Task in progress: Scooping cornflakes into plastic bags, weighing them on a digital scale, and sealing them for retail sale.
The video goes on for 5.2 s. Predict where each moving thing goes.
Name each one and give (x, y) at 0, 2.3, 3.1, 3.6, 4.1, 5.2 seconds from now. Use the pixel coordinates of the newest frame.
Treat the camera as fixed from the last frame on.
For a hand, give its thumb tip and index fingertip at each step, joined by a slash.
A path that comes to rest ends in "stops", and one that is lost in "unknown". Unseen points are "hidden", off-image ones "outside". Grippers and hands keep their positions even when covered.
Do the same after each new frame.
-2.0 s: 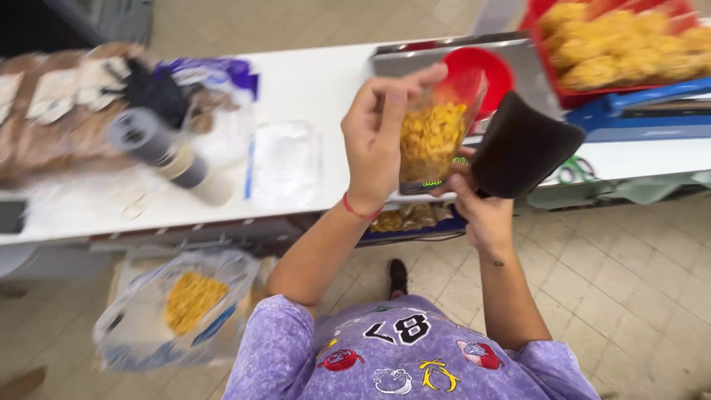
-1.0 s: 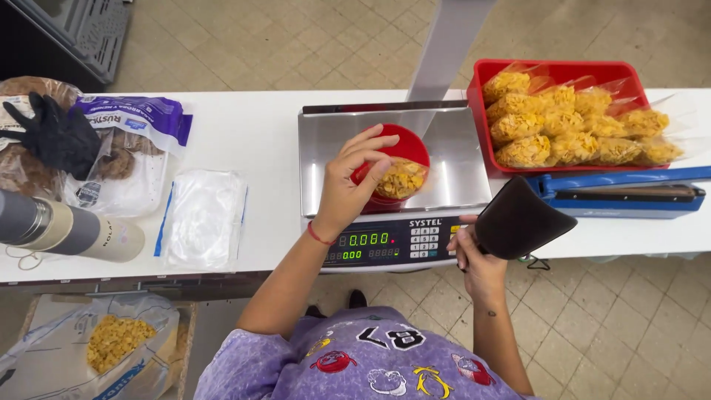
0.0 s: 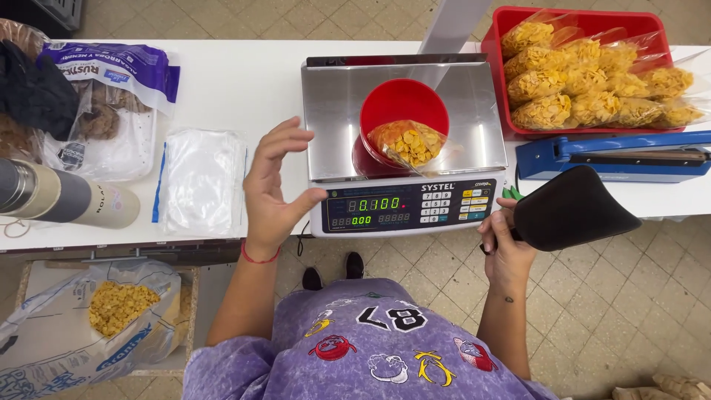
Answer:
black plastic scoop: (569, 211) outside outside (685, 239) (470, 284) (257, 169)
small clear bag of cornflakes: (409, 143) outside (701, 57) outside hidden hidden
left hand: (333, 191)/(308, 143) outside outside/(680, 47) (708, 216)/(686, 221) (436, 339)/(439, 330) (226, 210)/(216, 190)
right hand: (496, 212)/(500, 198) (691, 255)/(692, 245) (694, 227)/(689, 217) (642, 261)/(630, 249) (458, 320)/(446, 314) (271, 210)/(271, 202)

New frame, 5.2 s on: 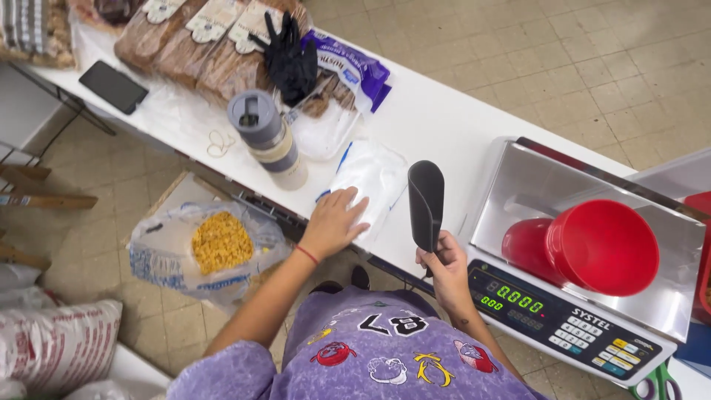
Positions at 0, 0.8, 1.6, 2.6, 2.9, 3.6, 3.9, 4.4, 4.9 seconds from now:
black plastic scoop: (427, 208) (411, 197) (414, 201) (405, 201) (404, 203) (401, 200) (402, 202) (404, 196) (421, 193)
small clear plastic bag: hidden hidden hidden hidden hidden hidden hidden (360, 190) (367, 206)
left hand: (369, 222)/(367, 199) (368, 208)/(372, 190) (351, 192)/(370, 171) (366, 191)/(366, 195) (368, 192)/(375, 180) (370, 194)/(365, 167) (370, 195)/(368, 171) (363, 199)/(367, 192) (373, 195)/(372, 191)
right hand: (419, 249)/(422, 241) (402, 235)/(404, 231) (403, 239)/(404, 232) (395, 239)/(396, 233) (394, 241)/(396, 235) (392, 238)/(393, 232) (393, 239)/(395, 233) (394, 237)/(397, 231) (374, 216)/(388, 205)

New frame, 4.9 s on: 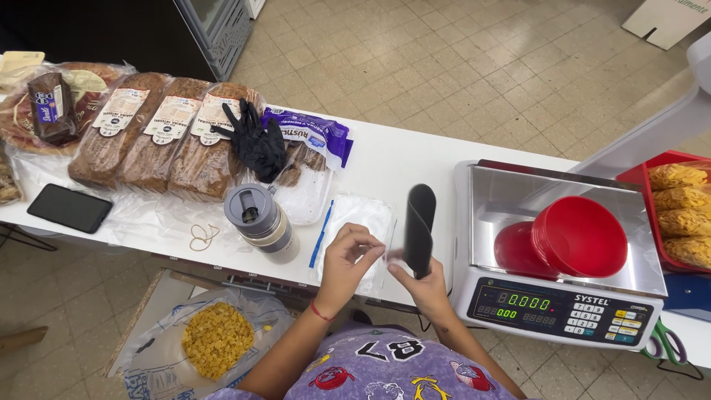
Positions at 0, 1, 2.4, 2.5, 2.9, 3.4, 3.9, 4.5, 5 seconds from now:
black plastic scoop: (419, 231) (434, 299) (502, 364) (463, 360) (456, 350) (476, 347) (485, 359) (477, 358) (473, 325)
small clear plastic bag: (375, 258) (374, 325) (406, 347) (425, 365) (427, 386) outside outside outside outside
left hand: (381, 246)/(379, 243) (362, 274)/(354, 285) (421, 379)/(418, 384) (435, 383)/(432, 397) (415, 383)/(411, 383) outside outside (434, 390)/(437, 394) outside
right hand: (383, 264)/(392, 249) (397, 311)/(397, 311) (488, 367)/(485, 359) (453, 383)/(452, 373) (440, 380)/(443, 378) (447, 390)/(437, 375) (462, 397)/(440, 381) outside (449, 364)/(441, 375)

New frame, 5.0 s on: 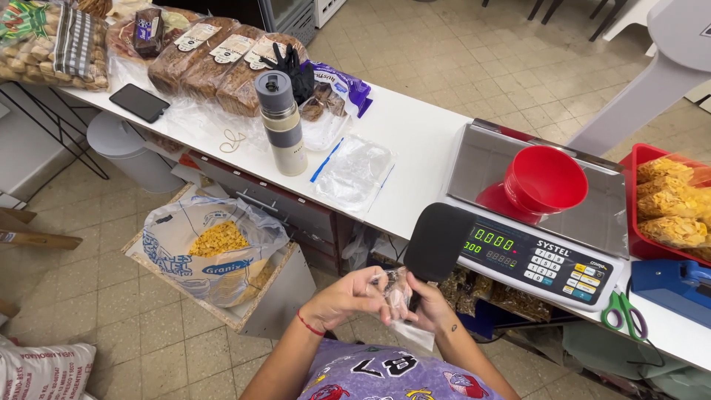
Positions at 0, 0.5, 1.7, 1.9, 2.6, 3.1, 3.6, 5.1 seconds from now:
black plastic scoop: (437, 246) (426, 280) (409, 267) (431, 246) (423, 250) (430, 246) (429, 246) (431, 256)
small clear plastic bag: (402, 308) (383, 319) (374, 298) (382, 292) (384, 301) (391, 285) (386, 289) (380, 310)
left hand: (383, 299)/(377, 290) (377, 290)/(385, 267) (373, 282)/(381, 256) (368, 290)/(381, 266) (376, 296)/(385, 254) (375, 304)/(379, 250) (376, 290)/(381, 248) (370, 314)/(380, 278)
right hand: (408, 276)/(399, 285) (397, 320)/(389, 320) (389, 311)/(377, 306) (392, 287)/(395, 286) (395, 296)/(395, 294) (406, 281)/(393, 280) (399, 288)/(394, 280) (397, 280)/(393, 296)

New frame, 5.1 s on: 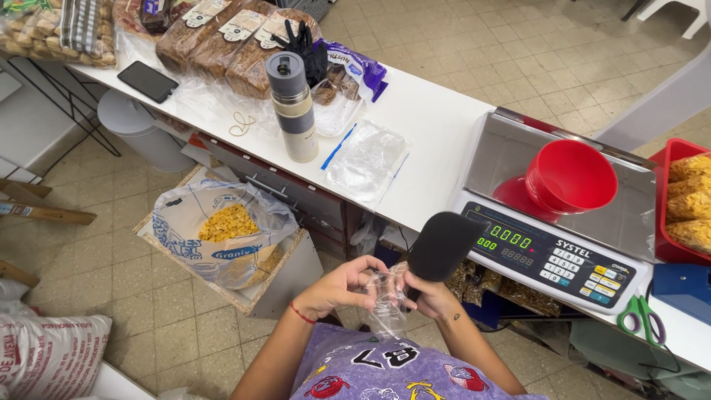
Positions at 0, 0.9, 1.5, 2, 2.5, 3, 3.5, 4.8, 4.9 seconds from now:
black plastic scoop: (442, 249) (418, 251) (334, 254) (269, 230) (246, 234) (236, 212) (212, 209) hidden hidden
small clear plastic bag: (388, 302) (368, 276) (311, 285) (254, 261) (223, 265) (166, 215) (216, 237) stops
left hand: (379, 307)/(390, 270) (349, 285)/(346, 280) (320, 258)/(319, 255) (257, 263)/(260, 249) (223, 269)/(219, 267) (171, 237)/(172, 237) (229, 246)/(232, 247) stops
right hand: (406, 271)/(401, 287) (391, 253)/(387, 253) (313, 262)/(322, 263) (242, 232)/(252, 244) (230, 243)/(239, 243) (250, 214)/(255, 200) (229, 218)/(220, 211) (239, 230)/(237, 231) (242, 227)/(243, 230)

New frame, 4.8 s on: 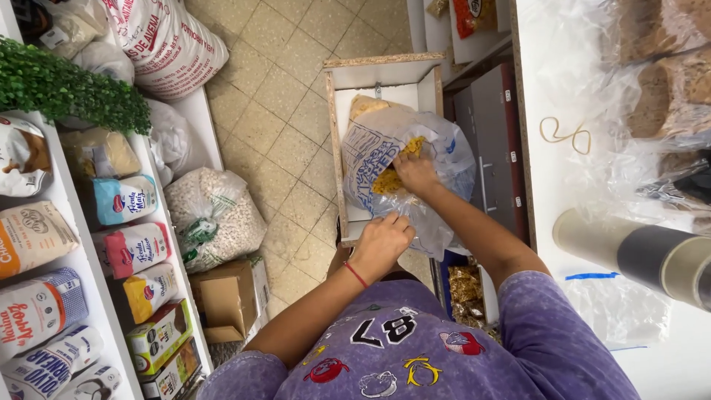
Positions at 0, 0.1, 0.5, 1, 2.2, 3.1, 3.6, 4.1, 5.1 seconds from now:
black plastic scoop: hidden hidden (381, 175) hidden (452, 214) (438, 200) (436, 179) (420, 178) (399, 178)
small clear plastic bag: (402, 208) (404, 206) (406, 203) (407, 169) (409, 198) (402, 201) (403, 203) (409, 213) (402, 171)
left hand: (404, 234)/(406, 237) (404, 233)/(406, 237) (404, 231)/(405, 235) (399, 196)/(402, 196) (407, 192)/(405, 198) (401, 195)/(405, 192) (401, 217)/(404, 218) (406, 243)/(406, 253) (393, 184)/(400, 183)
right hand: (403, 165)/(400, 161) (407, 159)/(405, 161) (384, 184)/(384, 162) (394, 187)/(405, 182) (487, 244)/(475, 229) (467, 212)/(474, 198) (458, 197)/(456, 175) (402, 139)/(403, 145) (408, 175)/(401, 165)

